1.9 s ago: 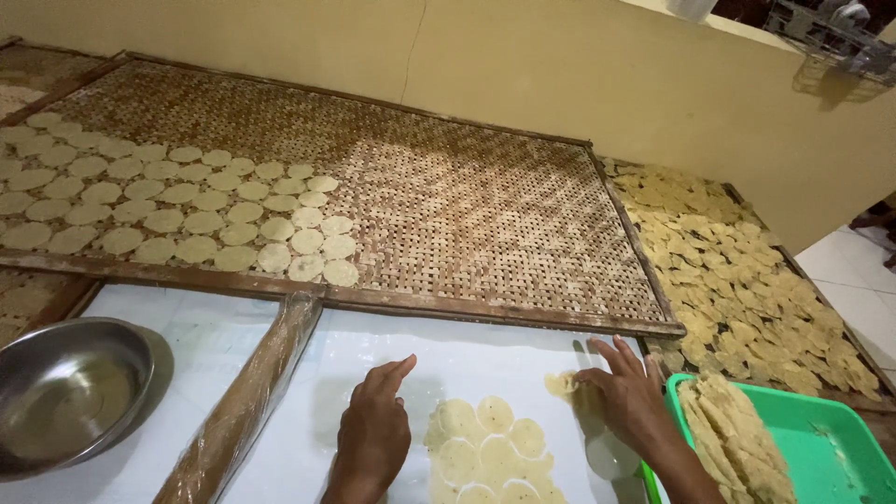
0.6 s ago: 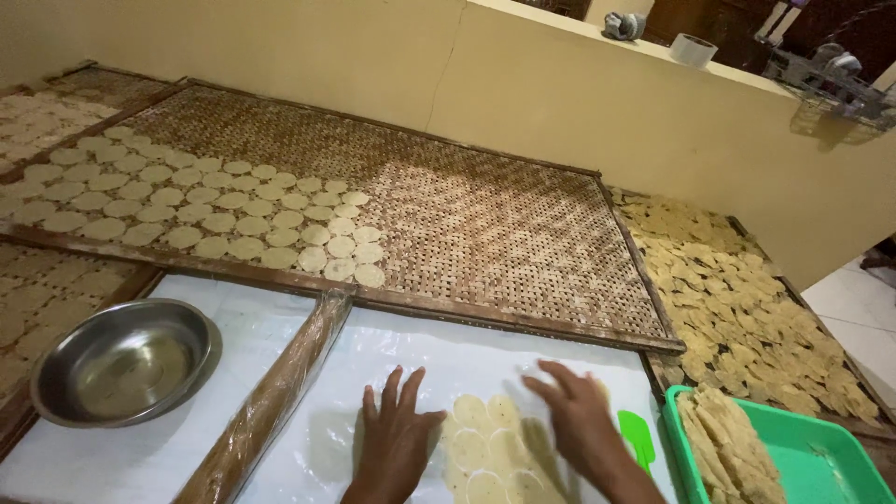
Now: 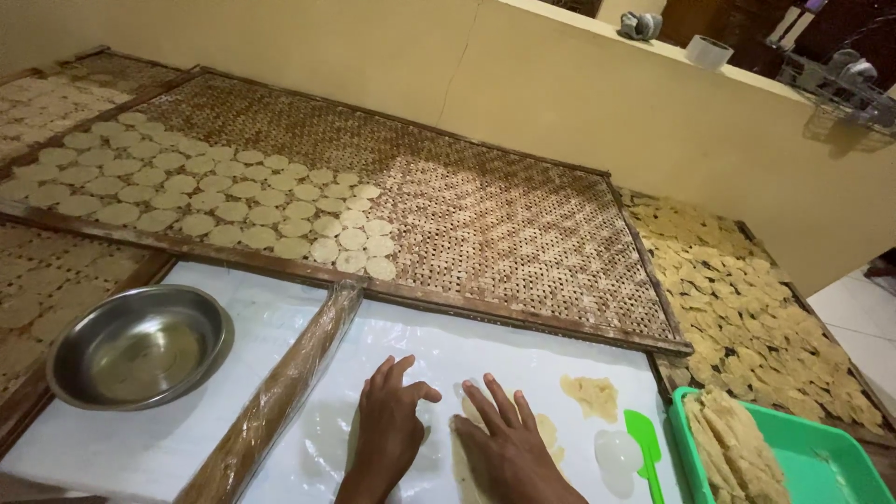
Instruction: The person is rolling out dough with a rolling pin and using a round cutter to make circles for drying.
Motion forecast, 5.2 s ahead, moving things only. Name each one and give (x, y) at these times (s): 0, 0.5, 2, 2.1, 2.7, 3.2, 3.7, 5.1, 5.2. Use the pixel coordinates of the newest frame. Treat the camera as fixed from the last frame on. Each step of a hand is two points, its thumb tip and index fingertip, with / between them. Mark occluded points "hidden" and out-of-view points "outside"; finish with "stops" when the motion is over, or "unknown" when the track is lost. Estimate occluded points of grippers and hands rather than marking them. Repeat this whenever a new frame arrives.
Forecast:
ragged strip of dough trimming: (566, 486) (566, 486) (566, 486) (566, 486) (566, 486) (566, 486) hidden outside outside
left hand: (401, 426)/(433, 406) (409, 431)/(433, 408) (405, 425)/(435, 400) (405, 426)/(436, 400) (404, 421)/(437, 399) (410, 423)/(440, 399) (410, 421)/(441, 397) (421, 423)/(446, 400) (422, 423)/(446, 400)
right hand: (466, 448)/(456, 425) (461, 459)/(459, 458) (471, 503)/(475, 490) (467, 488)/(470, 474) (465, 496)/(463, 473) (472, 489)/(469, 491) (477, 475)/(453, 438) outside outside

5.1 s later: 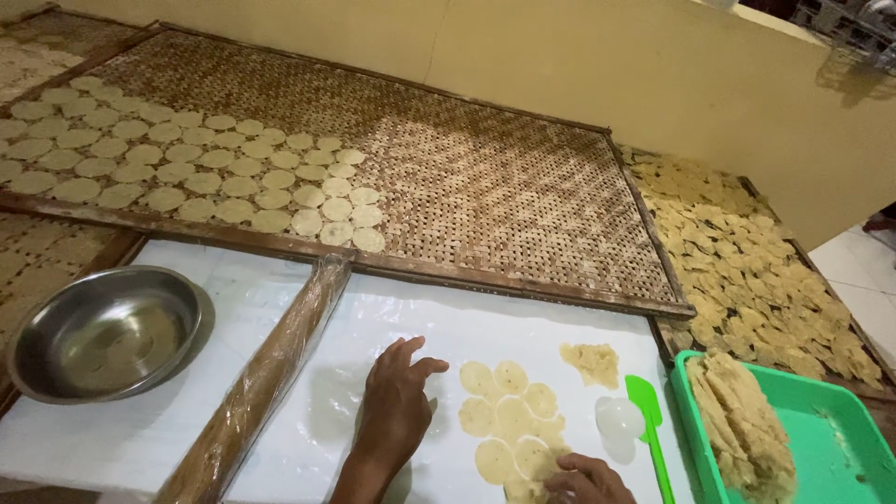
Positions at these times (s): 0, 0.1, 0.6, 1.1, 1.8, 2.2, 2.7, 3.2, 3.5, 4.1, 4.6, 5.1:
ragged strip of dough trimming: (533, 489) (530, 488) (546, 477) (575, 479) (580, 448) stops
right hand: (556, 494)/(551, 488) (539, 498)/(540, 488) (548, 488)/(558, 490) (611, 491)/(619, 480) (632, 453)/(613, 423) (614, 441)/(615, 432) (504, 454)/(504, 441) (525, 454)/(528, 445) (503, 454)/(502, 435) (535, 454)/(534, 448) (569, 447)/(557, 431) (517, 459)/(529, 449)

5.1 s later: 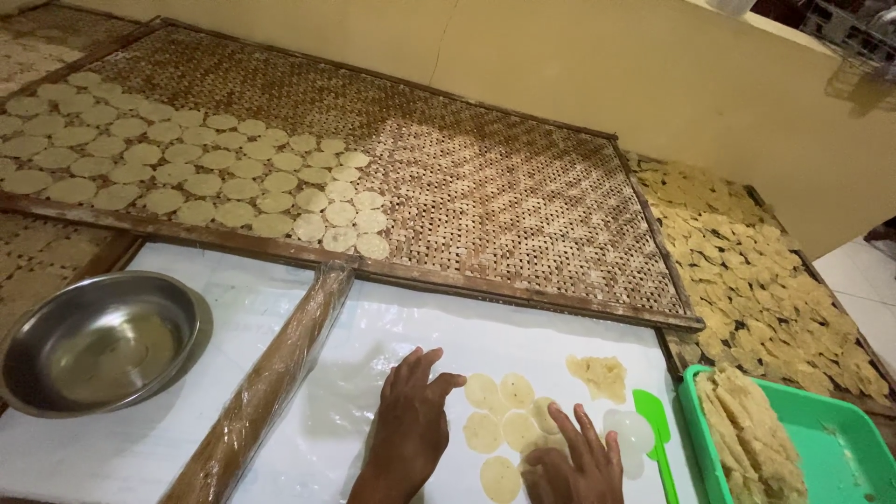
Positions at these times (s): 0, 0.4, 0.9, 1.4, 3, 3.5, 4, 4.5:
ragged strip of dough trimming: (589, 466) (589, 466) (589, 466) (589, 466) (589, 466) (589, 466) (580, 454) (562, 436)
right hand: (522, 475)/(534, 464) (530, 492)/(547, 497) (615, 462)/(602, 443) (618, 452)/(631, 450) (232, 280)/(238, 289) (600, 430)/(585, 421) (579, 448)/(572, 437) (557, 444)/(559, 454)

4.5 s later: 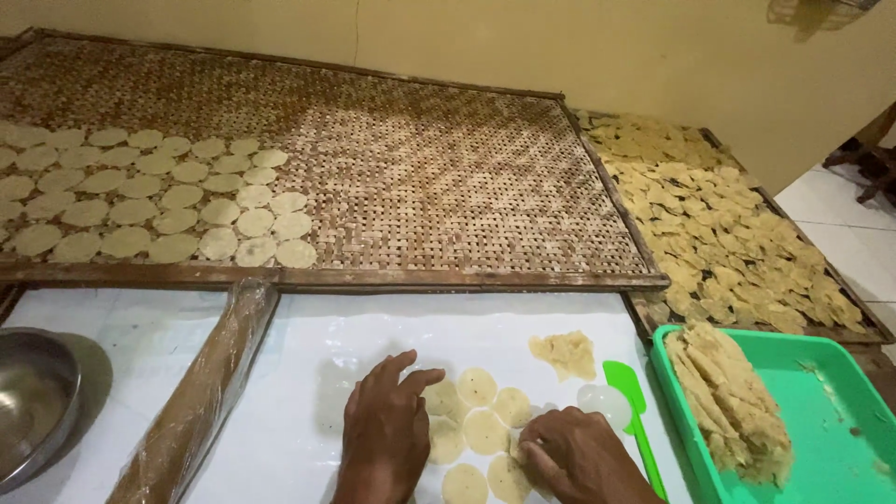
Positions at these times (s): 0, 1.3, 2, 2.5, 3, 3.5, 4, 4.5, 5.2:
ragged strip of dough trimming: (521, 454) (555, 461) (570, 431) (566, 426) (580, 354) hidden hidden hidden hidden
left hand: (411, 411)/(436, 383) (418, 414)/(437, 384) (413, 416)/(432, 384) (407, 411)/(424, 379) (401, 404)/(413, 371) stops
right hand: (525, 451)/(530, 461) (584, 447)/(571, 449) (543, 474)/(540, 462) (591, 439)/(573, 419) (584, 369)/(576, 371) (529, 405)/(512, 404) (508, 421)/(497, 413) (515, 413)/(505, 410) (482, 416)/(484, 417)

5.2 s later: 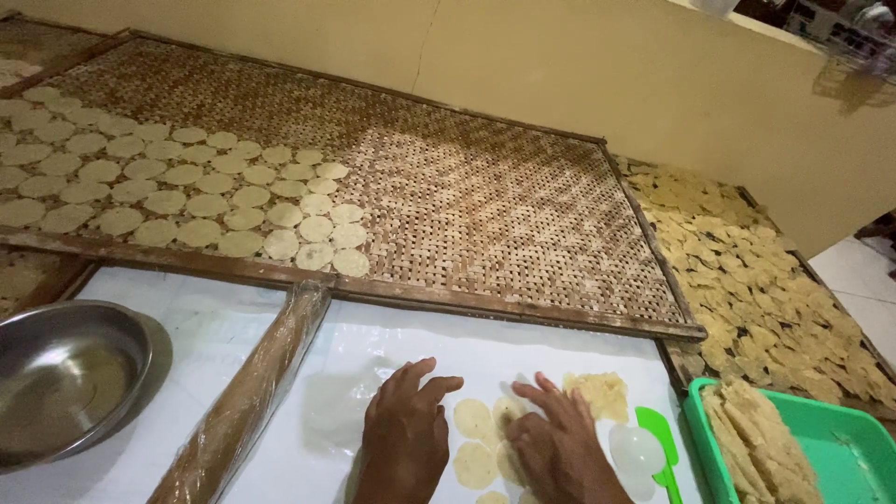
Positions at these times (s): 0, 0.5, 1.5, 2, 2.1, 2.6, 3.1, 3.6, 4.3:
right hand: (511, 443)/(513, 444) (502, 451)/(491, 451) (507, 445)/(500, 432) (509, 453)/(496, 448) (510, 450)/(499, 441) (512, 452)/(496, 428) (503, 444)/(504, 441) (584, 400)/(573, 379) (611, 401)/(591, 398)

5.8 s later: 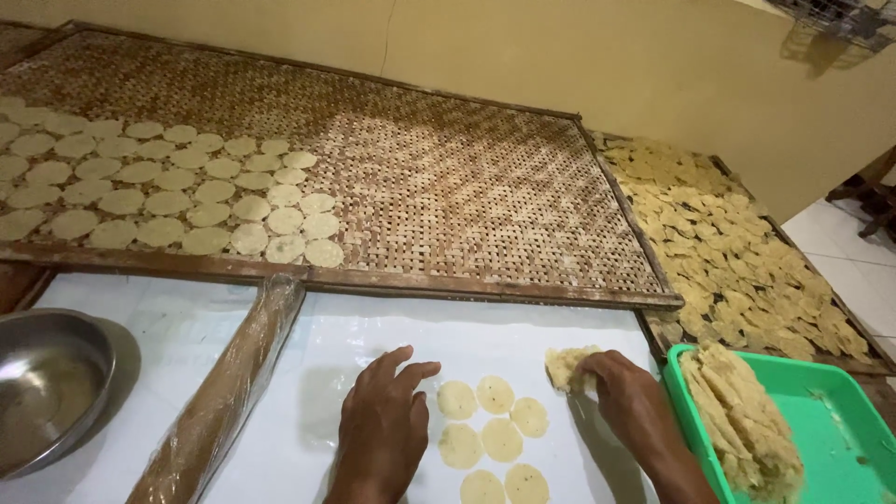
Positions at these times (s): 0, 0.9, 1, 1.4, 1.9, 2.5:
right hand: (593, 379)/(580, 385) (521, 491)/(525, 486) (524, 493)/(520, 482) (524, 496)/(519, 486) (526, 490)/(513, 477) (543, 485)/(531, 472)

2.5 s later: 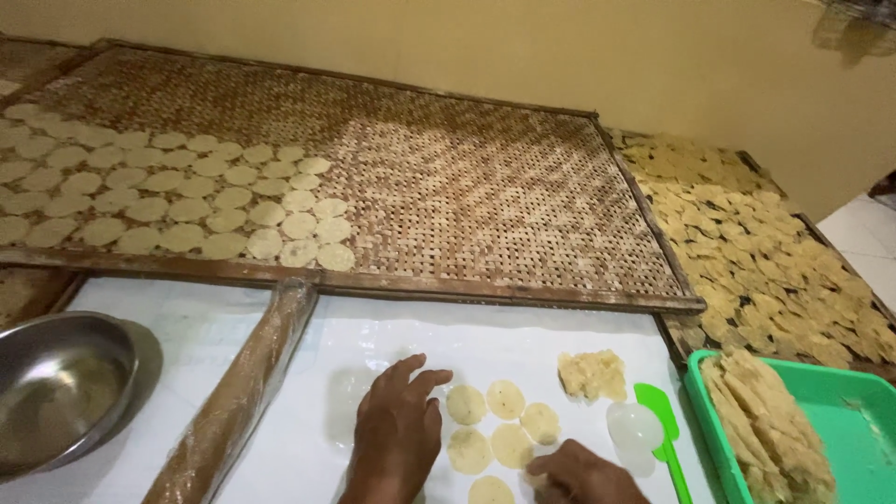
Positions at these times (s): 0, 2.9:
thin round dough circle: (540, 477) (339, 178)
right hand: (551, 487)/(539, 474) (364, 175)/(352, 177)

